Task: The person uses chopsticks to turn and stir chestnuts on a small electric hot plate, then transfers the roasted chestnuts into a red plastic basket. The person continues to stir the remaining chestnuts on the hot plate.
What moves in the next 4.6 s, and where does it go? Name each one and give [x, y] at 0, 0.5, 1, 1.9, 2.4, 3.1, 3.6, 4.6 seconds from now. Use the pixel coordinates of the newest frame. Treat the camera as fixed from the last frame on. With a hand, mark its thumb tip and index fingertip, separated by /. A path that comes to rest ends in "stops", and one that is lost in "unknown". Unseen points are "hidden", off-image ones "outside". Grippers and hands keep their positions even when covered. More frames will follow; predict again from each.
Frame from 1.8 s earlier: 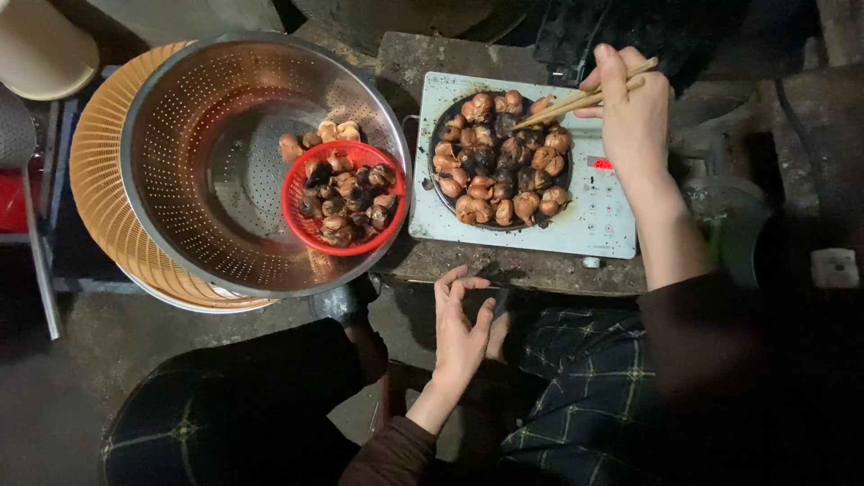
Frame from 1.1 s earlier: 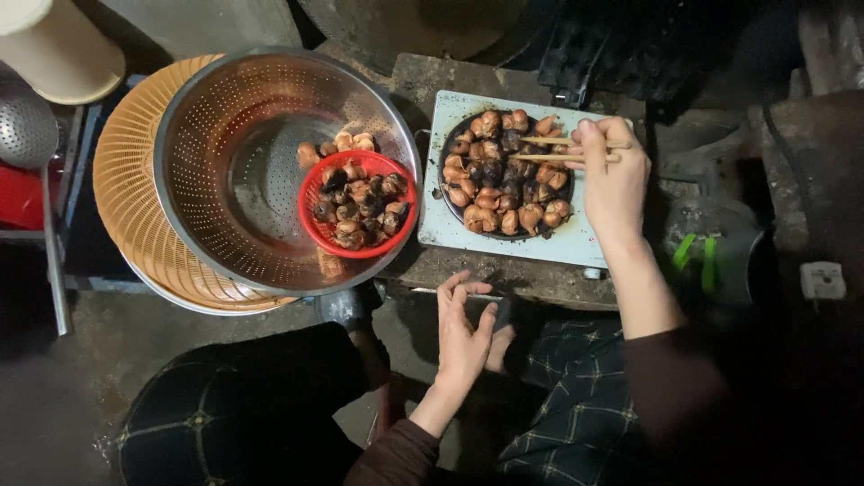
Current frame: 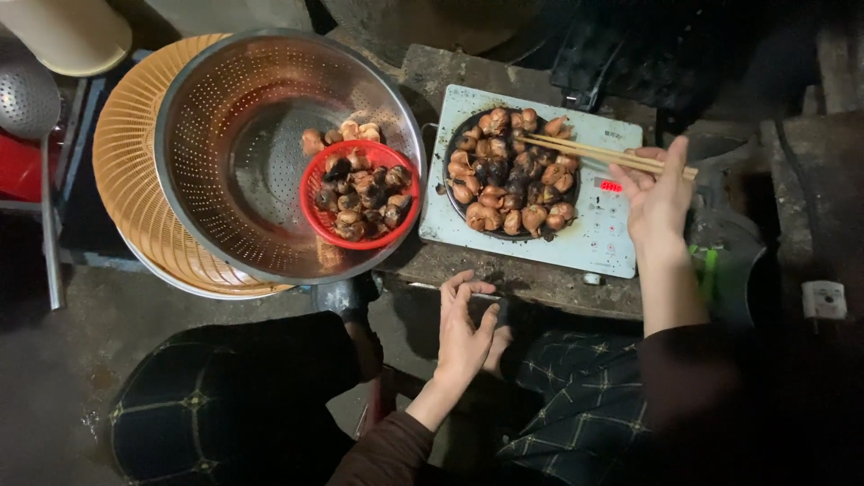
pair of wooden chopsticks: [607, 155] [583, 148] [615, 149] [626, 145] [610, 145] [613, 102] [598, 135] [601, 117]
left hand: [497, 309]/[491, 294] [494, 308]/[489, 294] [490, 307]/[489, 294] [482, 303]/[482, 292] stops
right hand: [688, 138]/[641, 155] [627, 119]/[601, 139] [698, 132]/[656, 148] [530, 134]/[531, 112] [529, 147]/[527, 122] [710, 41]/[635, 89] [659, 104]/[626, 120] [671, 83]/[628, 102]

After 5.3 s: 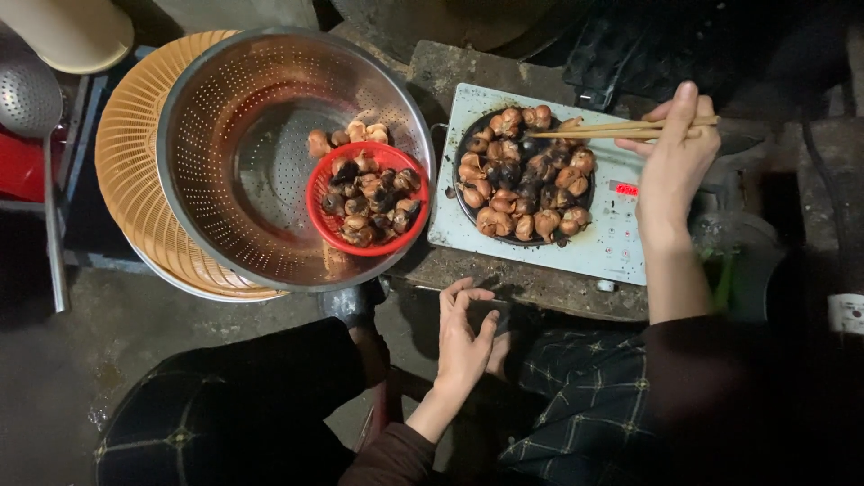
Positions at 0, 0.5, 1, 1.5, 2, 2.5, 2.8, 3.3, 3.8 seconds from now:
pair of wooden chopsticks: [621, 130] [611, 133] [617, 138] [555, 127] [661, 148] [614, 146] [623, 142] [574, 156] [605, 150]
right hand: [690, 90]/[656, 112] [677, 97]/[647, 117] [715, 102]/[667, 127] [671, 95]/[604, 117] [722, 115]/[684, 135] [650, 114]/[625, 132] [666, 112]/[636, 133] [582, 134]/[575, 161] [622, 124]/[608, 148]

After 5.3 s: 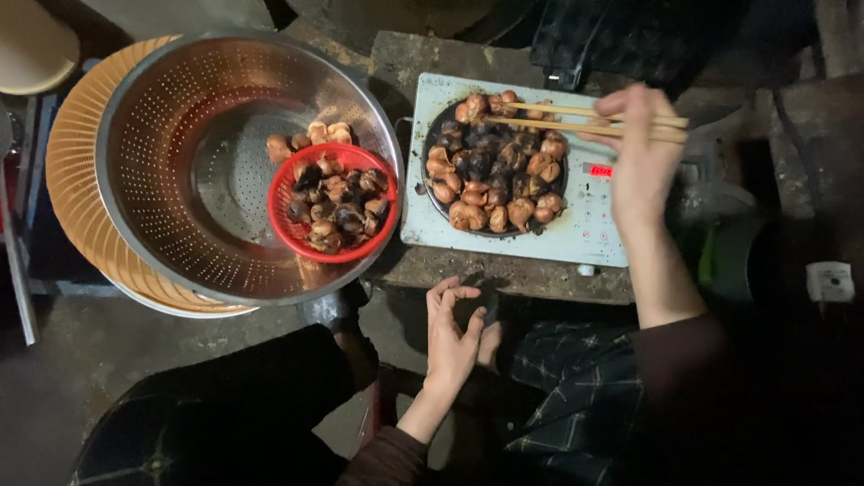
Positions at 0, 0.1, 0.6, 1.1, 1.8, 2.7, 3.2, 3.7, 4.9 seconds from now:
pair of wooden chopsticks: [589, 121] [568, 125] [587, 132] [591, 125] [508, 112] [536, 81] [524, 68] [506, 98] [561, 76]
round brown chestnut-like bulb: [471, 109] [471, 109] [471, 109] [471, 109] [471, 109] hidden hidden [450, 118] [463, 117]
left hand: [478, 310]/[477, 299] [480, 311]/[479, 298] [478, 310]/[477, 299] [477, 311]/[475, 299] [465, 306]/[463, 294] [447, 304]/[440, 292] [442, 305]/[439, 292] [446, 308]/[442, 294] [456, 316]/[448, 303]
right hand: [638, 96]/[610, 106] [602, 101]/[580, 118] [614, 95]/[595, 115] [635, 80]/[605, 105] [521, 75]/[519, 101] [464, 147]/[456, 122] [449, 92]/[452, 93] [530, 46]/[516, 79] [618, 18]/[586, 50]

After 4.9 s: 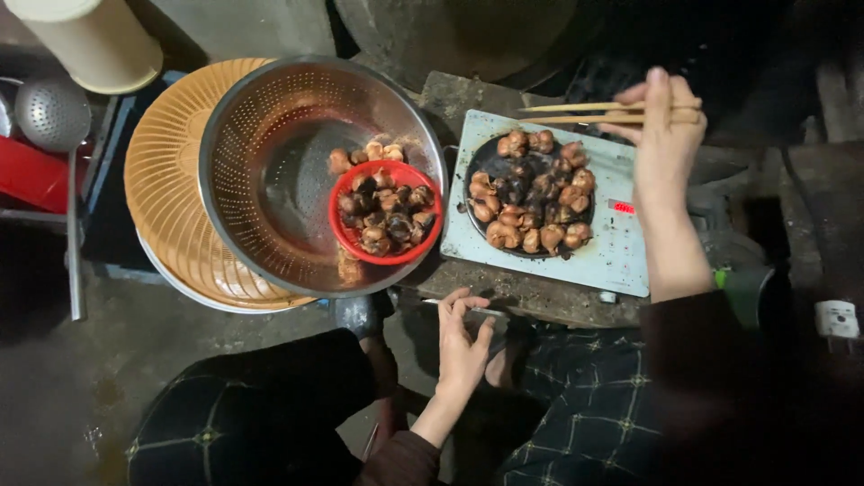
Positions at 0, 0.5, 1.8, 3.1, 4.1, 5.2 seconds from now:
pair of wooden chopsticks: [610, 113] [579, 136] [550, 146] [621, 137] [676, 157] [668, 156]
round brown chestnut-like bulb: [513, 144] [513, 144] [505, 155] [534, 151] stops
left hand: [492, 323]/[485, 309] [504, 327]/[499, 315] [505, 328]/[499, 316] [510, 333]/[509, 321] [517, 338]/[516, 327] [517, 337]/[517, 326]
right hand: [664, 70]/[632, 95] [576, 132]/[577, 133] [552, 127]/[551, 143] [633, 114]/[624, 132] [704, 125]/[687, 144] [701, 126]/[685, 143]

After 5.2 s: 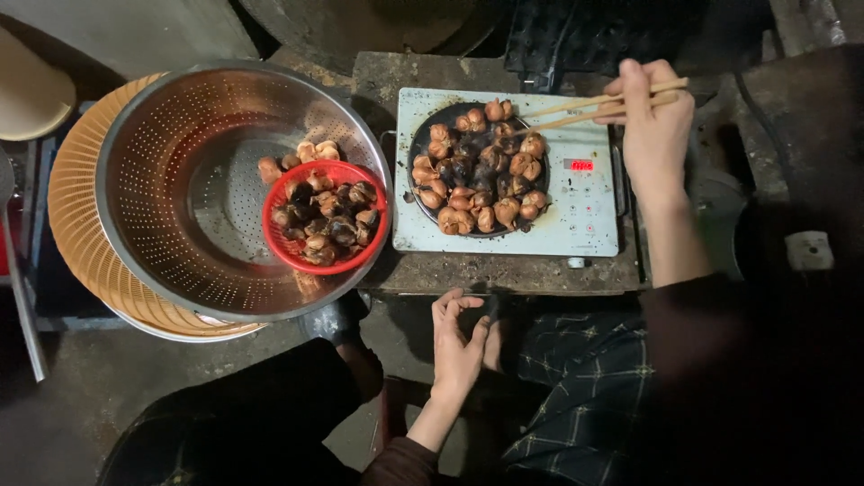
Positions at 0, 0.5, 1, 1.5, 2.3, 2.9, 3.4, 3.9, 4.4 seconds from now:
pair of wooden chopsticks: [601, 105] [573, 130] [612, 113] [597, 114] [574, 156] [559, 166] [545, 165] [582, 147] [584, 152]
right hand: [628, 66]/[616, 87] [585, 102]/[581, 117] [645, 73]/[624, 98] [571, 82]/[591, 108] [617, 122]/[581, 141] [570, 135]/[559, 150] [552, 140]/[548, 152] [658, 111]/[617, 127] [669, 119]/[624, 145]

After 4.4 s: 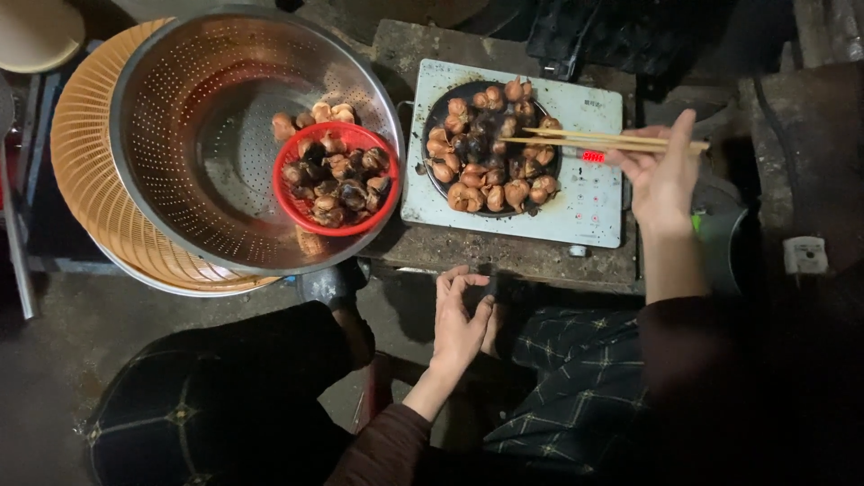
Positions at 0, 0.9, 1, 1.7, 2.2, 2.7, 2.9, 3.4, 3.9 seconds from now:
pair of wooden chopsticks: [605, 140] [630, 145] [633, 137] [609, 137] [580, 143] [601, 125] [614, 137] [603, 144] [594, 146]
right hand: [695, 114]/[645, 137] [686, 102]/[651, 129] [698, 97]/[661, 112] [657, 95]/[627, 127] [607, 112]/[592, 135] [655, 96]/[626, 117] [674, 93]/[638, 125] [643, 101]/[619, 132] [629, 105]/[606, 135]

